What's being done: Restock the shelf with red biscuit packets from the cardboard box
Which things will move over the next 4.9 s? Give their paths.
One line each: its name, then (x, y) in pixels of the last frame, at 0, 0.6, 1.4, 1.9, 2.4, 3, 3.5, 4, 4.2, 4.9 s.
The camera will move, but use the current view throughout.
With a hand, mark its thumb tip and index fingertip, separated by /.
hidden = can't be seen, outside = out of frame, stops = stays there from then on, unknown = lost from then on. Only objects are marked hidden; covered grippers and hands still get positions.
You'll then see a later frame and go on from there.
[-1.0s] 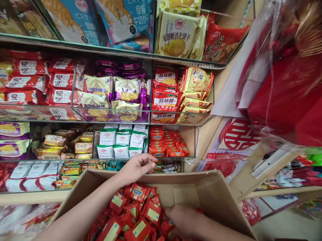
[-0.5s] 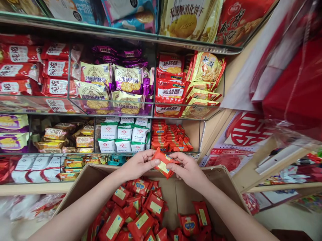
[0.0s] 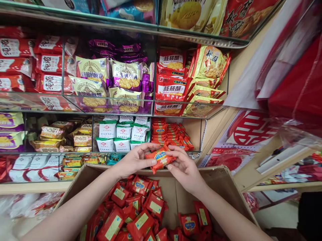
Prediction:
red biscuit packet: (160, 158) (172, 132) hidden hidden hidden hidden hidden hidden hidden hidden
red biscuit packet: (189, 224) (189, 224) (189, 224) (189, 224) (189, 224) (189, 224) (183, 218) (178, 212) (175, 210) (163, 162)
left hand: (158, 162)/(160, 147) (159, 160)/(160, 153) (159, 160)/(160, 159) (158, 160)/(160, 159) (159, 161)/(160, 159) (158, 161)/(160, 159) (159, 162)/(160, 160) (159, 163)/(160, 160) (158, 162)/(159, 160) (160, 165)/(161, 158)
right hand: (168, 164)/(166, 154) (174, 134)/(175, 131) (157, 135)/(155, 129) (160, 135)/(162, 126) (159, 133)/(157, 127) (164, 131)/(165, 123) (182, 239)/(174, 218) (189, 231)/(180, 228) (178, 219)/(175, 208) (174, 161)/(177, 166)

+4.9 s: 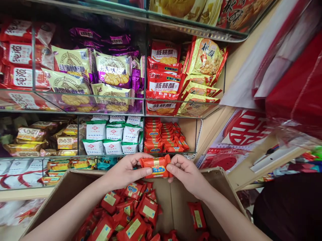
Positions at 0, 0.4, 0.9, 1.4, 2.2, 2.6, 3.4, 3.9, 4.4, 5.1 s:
red biscuit packet: (155, 167) (157, 167) (157, 168) (156, 170) (153, 133) (152, 134) (152, 136) stops
left hand: (152, 169)/(154, 162) (150, 163)/(157, 160) (150, 162)/(158, 161) (150, 162)/(158, 160) (150, 167)/(152, 165) (149, 168)/(152, 166) (149, 167)/(152, 165) (150, 167)/(152, 165) (150, 168)/(152, 165) (152, 172)/(158, 161)
right hand: (167, 165)/(171, 170) (169, 166)/(171, 171) (166, 175)/(166, 156) (165, 177)/(162, 160) (157, 135)/(156, 128) (156, 136)/(155, 130) (159, 134)/(160, 126) unknown

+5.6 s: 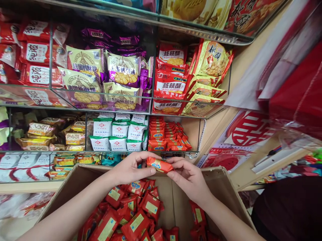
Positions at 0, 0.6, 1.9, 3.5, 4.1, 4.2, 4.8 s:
red biscuit packet: (159, 165) (161, 168) (154, 135) hidden hidden hidden hidden
left hand: (157, 170)/(162, 159) (156, 176)/(162, 154) (154, 163)/(156, 159) (155, 163)/(155, 161) (154, 163)/(155, 160) (154, 163)/(155, 160) (157, 176)/(163, 165)
right hand: (171, 173)/(171, 171) (167, 181)/(169, 162) (159, 136)/(149, 132) outside/(160, 225) (180, 238)/(169, 226) (180, 235)/(170, 221) (166, 180)/(169, 171)

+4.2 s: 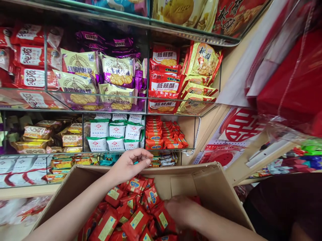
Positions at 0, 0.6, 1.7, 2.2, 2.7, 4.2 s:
red biscuit packet: hidden (159, 172) (159, 165) (158, 163) (159, 163) hidden
left hand: (151, 161)/(152, 159) (153, 173)/(159, 163) (154, 170)/(158, 157) (153, 168)/(158, 156) (155, 167)/(158, 155) (151, 161)/(154, 160)
right hand: (179, 230)/(168, 217) (163, 176)/(165, 168) (169, 174)/(165, 173) (168, 175)/(165, 169) (169, 172)/(167, 169) unknown

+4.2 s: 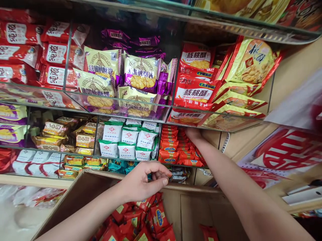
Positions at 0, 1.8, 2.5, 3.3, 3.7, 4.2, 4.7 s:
red biscuit packet: hidden hidden (174, 183) (175, 184) (175, 191) (188, 131) hidden
left hand: (168, 181)/(171, 178) (168, 181)/(169, 177) (173, 197)/(176, 178) (168, 188)/(171, 158) (168, 181)/(171, 159) (170, 183)/(171, 173) (169, 183)/(171, 176)

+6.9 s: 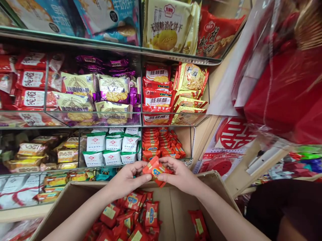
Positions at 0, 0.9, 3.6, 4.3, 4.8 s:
red biscuit packet: (156, 171) (159, 172) (163, 133) stops
left hand: (152, 175)/(155, 171) (153, 173)/(154, 166) (147, 170)/(151, 171) (148, 172)/(150, 171) (148, 170)/(152, 168)
right hand: (158, 177)/(156, 162) (162, 172)/(165, 165) (169, 133)/(168, 129) unknown

